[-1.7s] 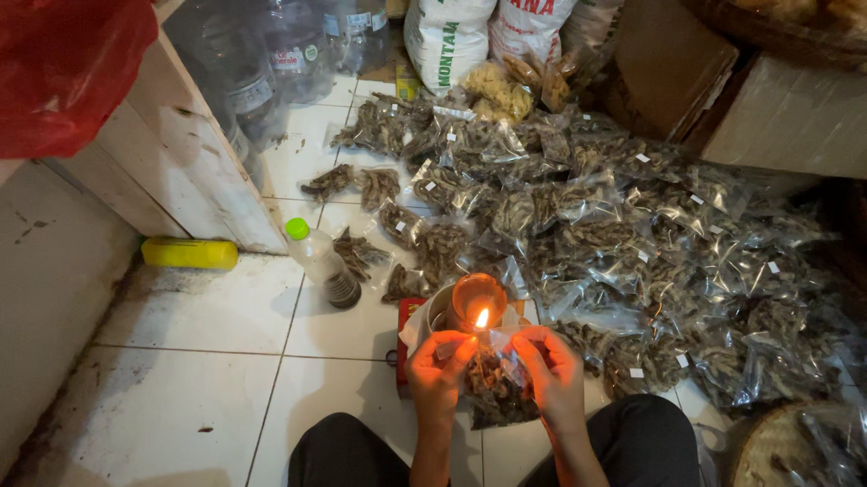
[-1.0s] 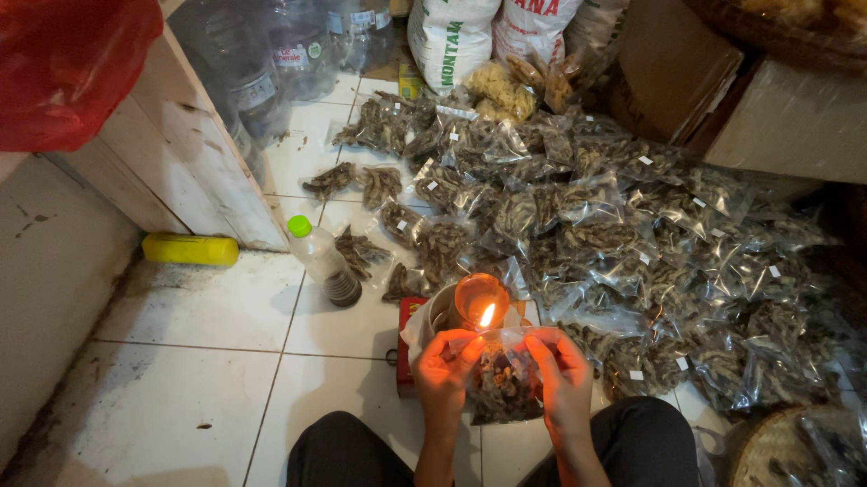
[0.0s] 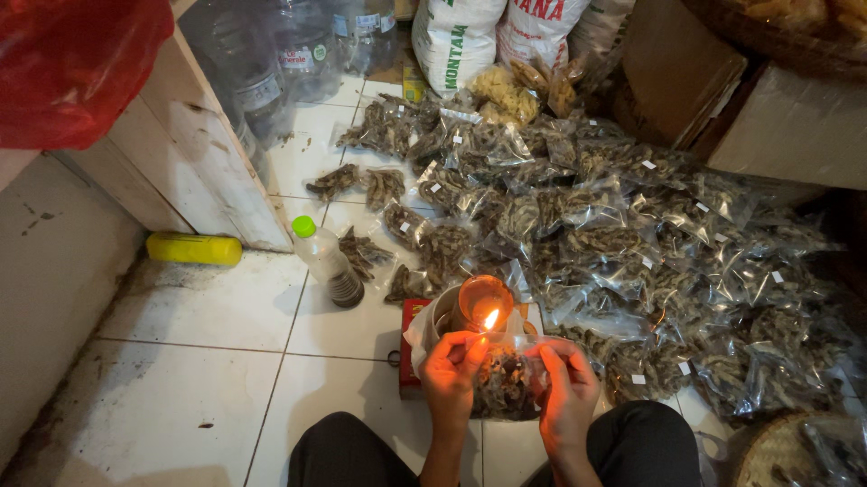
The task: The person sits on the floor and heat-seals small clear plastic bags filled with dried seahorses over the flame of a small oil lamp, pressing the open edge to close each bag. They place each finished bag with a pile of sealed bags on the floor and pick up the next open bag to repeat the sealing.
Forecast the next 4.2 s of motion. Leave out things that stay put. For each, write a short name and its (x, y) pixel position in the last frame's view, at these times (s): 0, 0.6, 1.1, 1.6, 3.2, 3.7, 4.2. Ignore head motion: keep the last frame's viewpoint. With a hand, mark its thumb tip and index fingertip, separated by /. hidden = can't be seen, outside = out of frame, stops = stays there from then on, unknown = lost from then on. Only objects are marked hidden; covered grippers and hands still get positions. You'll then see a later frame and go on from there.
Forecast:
left hand: (480, 344)/(478, 339) (481, 345)/(479, 343) (482, 347)/(482, 345) (485, 348)/(484, 346) (457, 372)/(458, 375) (478, 369)/(478, 372) (486, 362)/(484, 365)
right hand: (551, 351)/(541, 350) (557, 356)/(547, 357) (561, 359)/(552, 356) (569, 360)/(574, 348) (774, 455)/(784, 464) unknown

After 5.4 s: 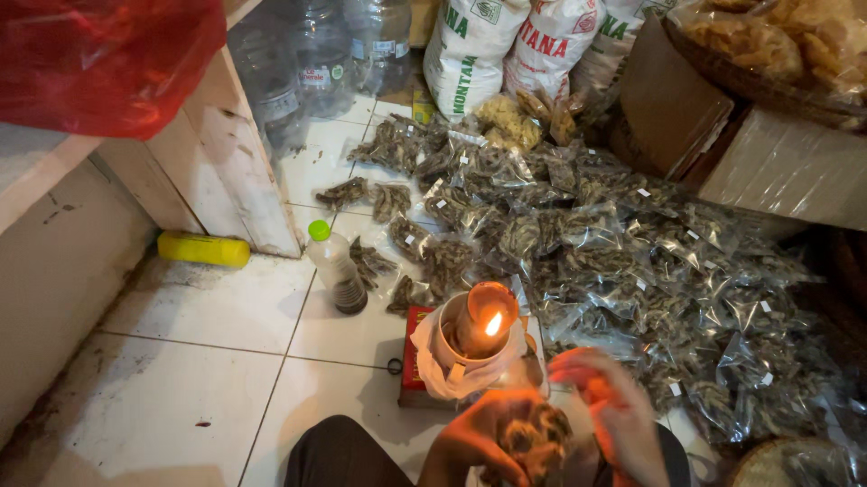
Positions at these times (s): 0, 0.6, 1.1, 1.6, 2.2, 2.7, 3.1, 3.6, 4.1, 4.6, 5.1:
clear plastic bag of dried seahorses: (531, 440) (513, 448) (514, 454) (508, 460) (528, 433) (501, 449) (496, 439) (492, 435) (496, 423) (497, 420) (489, 419)
left hand: outside/(548, 425) (466, 434)/(532, 419) (516, 419)/(521, 418) (510, 417)/(515, 415) (486, 387)/(506, 390) (447, 394)/(471, 401) (477, 378)/(448, 361) (478, 371)/(475, 366) (482, 357)/(478, 355) (482, 353)/(476, 352) (477, 354)/(471, 353)
right hand: (600, 400)/(572, 360) (555, 422)/(562, 419) (549, 405)/(536, 393) (560, 423)/(536, 414) (581, 395)/(577, 382) (559, 400)/(541, 397) (549, 388)/(533, 380) (546, 376)/(526, 367) (505, 360)/(504, 355) stops

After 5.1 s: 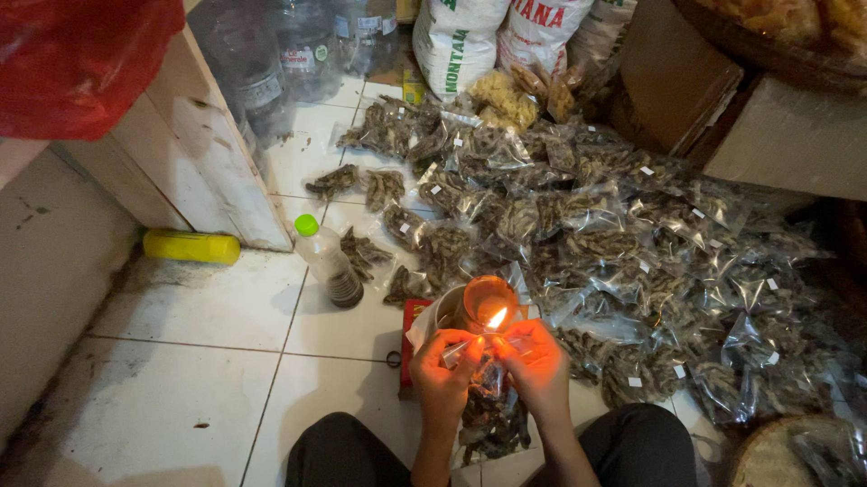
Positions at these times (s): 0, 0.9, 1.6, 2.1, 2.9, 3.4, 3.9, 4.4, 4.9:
clear plastic bag of dried seahorses: (492, 406) (482, 405) (473, 404) (467, 404) (459, 405) (454, 406) (451, 407) (451, 407) (478, 410)
left hand: (478, 341)/(471, 340) (464, 345)/(460, 346) (456, 349)/(450, 347) (446, 353)/(441, 353) (436, 359)/(433, 358) (429, 359)/(426, 359) (423, 358)/(421, 362) (422, 359)/(421, 362) (479, 381)/(470, 376)
right hand: (502, 344)/(509, 338) (500, 342)/(501, 338) (495, 347)/(499, 345) (492, 346)/(500, 350) (490, 345)/(492, 342) (488, 346)/(486, 340) (484, 347)/(485, 345) (487, 351)/(492, 343) (506, 381)/(505, 371)

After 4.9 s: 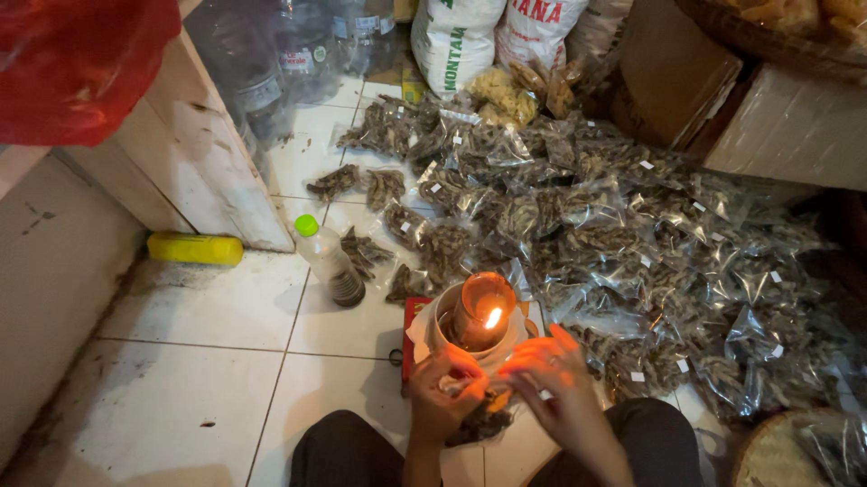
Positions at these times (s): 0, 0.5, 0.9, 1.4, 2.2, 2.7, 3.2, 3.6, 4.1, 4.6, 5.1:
clear plastic bag of dried seahorses: (481, 407) (503, 405) (507, 386) (509, 386) (511, 385) (511, 385) (514, 386) (515, 387) (515, 388) (521, 396) (537, 416)
left hand: (482, 378)/(473, 373) (474, 356)/(470, 355) (481, 344)/(478, 341) (480, 345)/(478, 347) (478, 346)/(477, 347) (477, 344)/(481, 346) (486, 346)/(478, 347) (488, 349)/(479, 348) (488, 347)/(482, 348) (509, 375)/(502, 371) (523, 390)/(514, 388)
right hand: (509, 377)/(508, 368) (526, 354)/(515, 354) (536, 343)/(526, 342) (542, 344)/(533, 345) (551, 346)/(544, 350) (558, 349)/(553, 349) (563, 351)/(557, 349) (567, 354)/(560, 351) (570, 358)/(561, 355) (532, 379)/(537, 359) (600, 411)/(597, 403)

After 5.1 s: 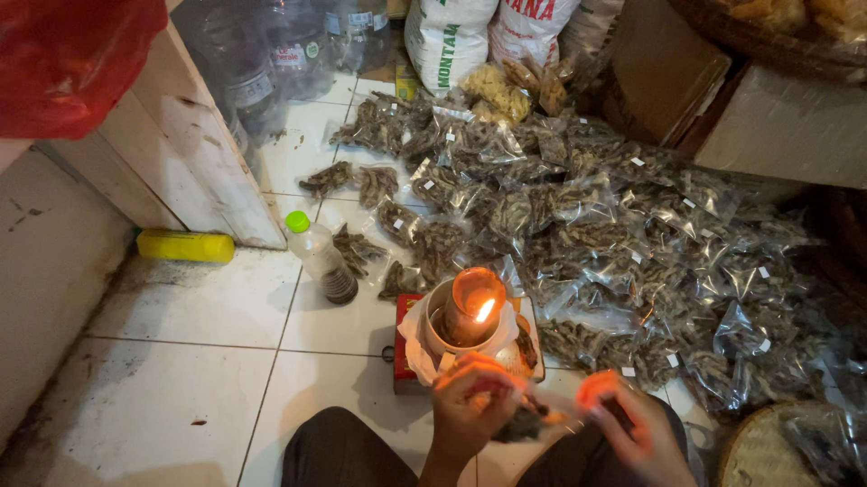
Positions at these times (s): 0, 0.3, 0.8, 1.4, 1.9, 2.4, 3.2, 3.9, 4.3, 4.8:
clear plastic bag of dried seahorses: (528, 410) (583, 414) (654, 185) stops
clear plastic bag of dried seahorses: hidden hidden hidden hidden (769, 415) (574, 422) (536, 412) (522, 421) (494, 428) (494, 406)
left hand: (516, 386)/(507, 384) (504, 388)/(491, 377) (489, 378)/(481, 378) (474, 371)/(470, 377) (519, 388)/(509, 374) (538, 473)/(560, 392) (542, 408)/(532, 375) (476, 378)/(500, 368) (450, 394)/(473, 392) (455, 374)/(472, 377)
right hand: (593, 406)/(589, 398) (621, 361)/(617, 372) (752, 339)/(771, 331) (750, 428)/(758, 421) (795, 396)/(785, 378) (601, 361)/(562, 356) (572, 377)/(559, 368) (562, 373)/(554, 358) (550, 381)/(536, 377) (523, 360)/(524, 351)

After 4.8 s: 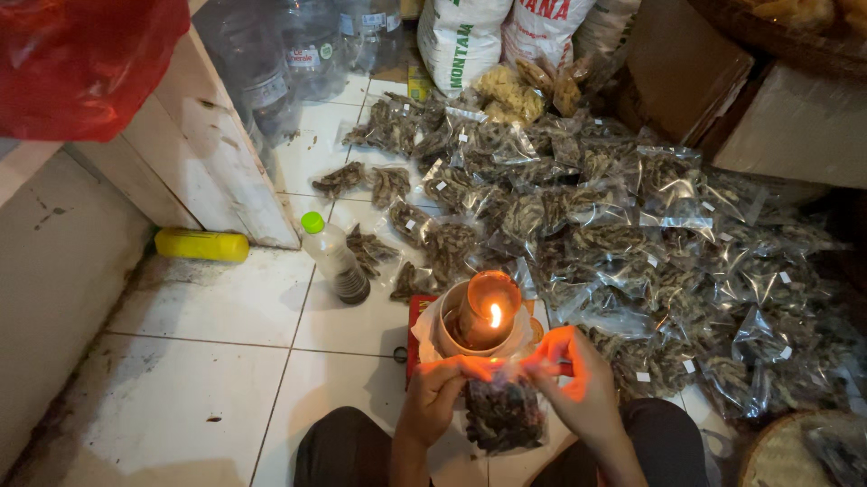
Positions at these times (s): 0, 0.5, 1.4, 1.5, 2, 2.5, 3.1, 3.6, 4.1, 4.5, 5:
clear plastic bag of dried seahorses: (504, 409) (498, 411) (505, 429) (503, 430) (498, 422) (498, 412) (506, 413) (508, 397) (509, 393) (506, 392) (497, 389)
left hand: (465, 375)/(483, 379) (468, 373)/(487, 375) (492, 375)/(491, 363) (492, 380)/(495, 362) (496, 376)/(493, 366) (489, 368)/(488, 363) (492, 357)/(490, 348) (491, 344)/(482, 338) (494, 343)/(487, 336) (493, 347)/(487, 339) (485, 349)/(474, 346)
right hand: (534, 362)/(536, 353) (518, 372)/(510, 358) (525, 382)/(518, 358) (530, 380)/(521, 359) (538, 379)/(525, 372) (517, 382)/(509, 357) (510, 358)/(506, 352) (510, 343)/(511, 342) stops

